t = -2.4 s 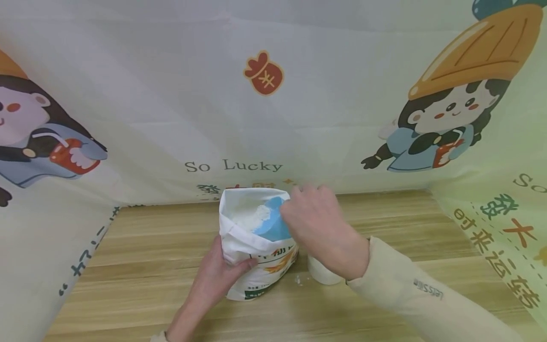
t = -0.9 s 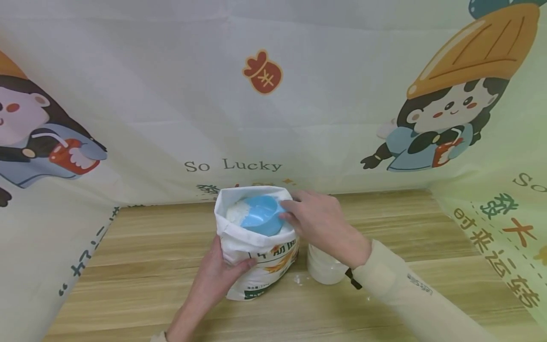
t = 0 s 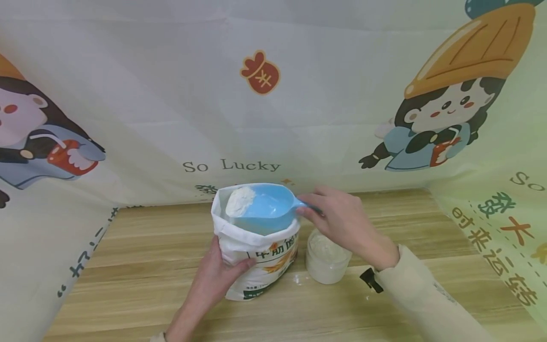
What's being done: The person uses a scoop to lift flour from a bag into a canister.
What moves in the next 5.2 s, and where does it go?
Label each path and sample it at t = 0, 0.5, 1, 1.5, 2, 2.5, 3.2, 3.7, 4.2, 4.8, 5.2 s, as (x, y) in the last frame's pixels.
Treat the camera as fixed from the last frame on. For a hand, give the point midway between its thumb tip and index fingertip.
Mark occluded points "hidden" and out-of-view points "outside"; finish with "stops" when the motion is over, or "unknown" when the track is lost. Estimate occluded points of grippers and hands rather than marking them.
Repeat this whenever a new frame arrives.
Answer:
blue plastic scoop: (272, 206) (282, 197) (306, 196) (348, 207) (365, 221) (371, 232) (369, 235) (367, 234) (364, 232) (362, 231) (362, 211)
right hand: (288, 205) (301, 200) (324, 202) (361, 213) (376, 226) (380, 234) (378, 230) (376, 229) (376, 225) (372, 226) (378, 214)

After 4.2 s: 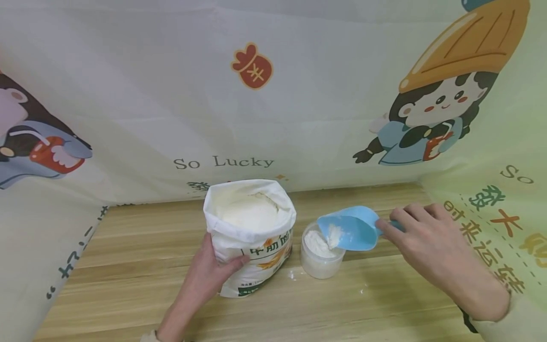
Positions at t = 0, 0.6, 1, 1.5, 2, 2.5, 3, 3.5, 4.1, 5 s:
blue plastic scoop: (358, 228) (356, 227) (356, 207) (330, 197) (294, 198) (282, 204) (276, 212) (271, 216) (264, 216) (261, 213)
right hand: (370, 221) (367, 222) (372, 210) (349, 199) (311, 191) (300, 196) (295, 200) (288, 204) (276, 207) (269, 207)

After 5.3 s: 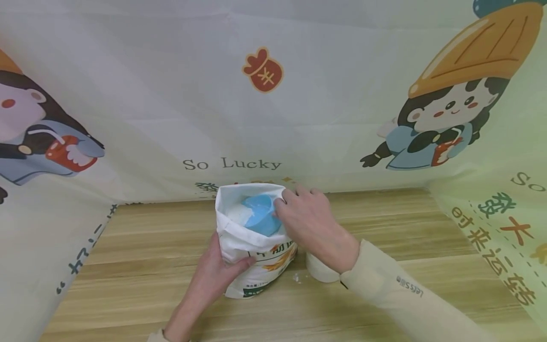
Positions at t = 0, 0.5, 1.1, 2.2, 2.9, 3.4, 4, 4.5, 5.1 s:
blue plastic scoop: (267, 215) (266, 213) (264, 210) (275, 206) (296, 194) (326, 192) (359, 209) (371, 226) (371, 234)
right hand: (273, 208) (273, 206) (275, 206) (293, 206) (315, 198) (342, 199) (371, 215) (381, 226) (380, 229)

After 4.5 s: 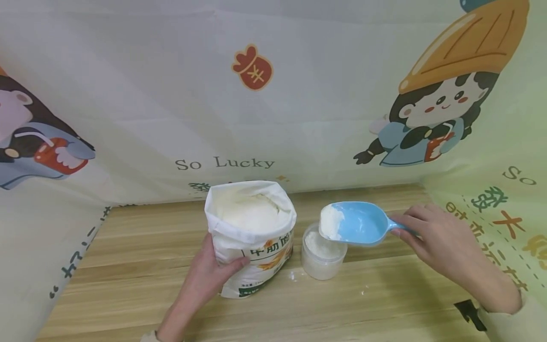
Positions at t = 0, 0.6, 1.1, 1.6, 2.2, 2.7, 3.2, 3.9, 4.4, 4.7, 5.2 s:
blue plastic scoop: (365, 223) (365, 231) (362, 231) (358, 230) (350, 230) (350, 226) (352, 225) (356, 226) (361, 226) (359, 223) (376, 220)
right hand: (375, 223) (374, 226) (370, 226) (366, 219) (361, 216) (363, 217) (366, 217) (368, 219) (372, 225) (373, 223) (384, 228)

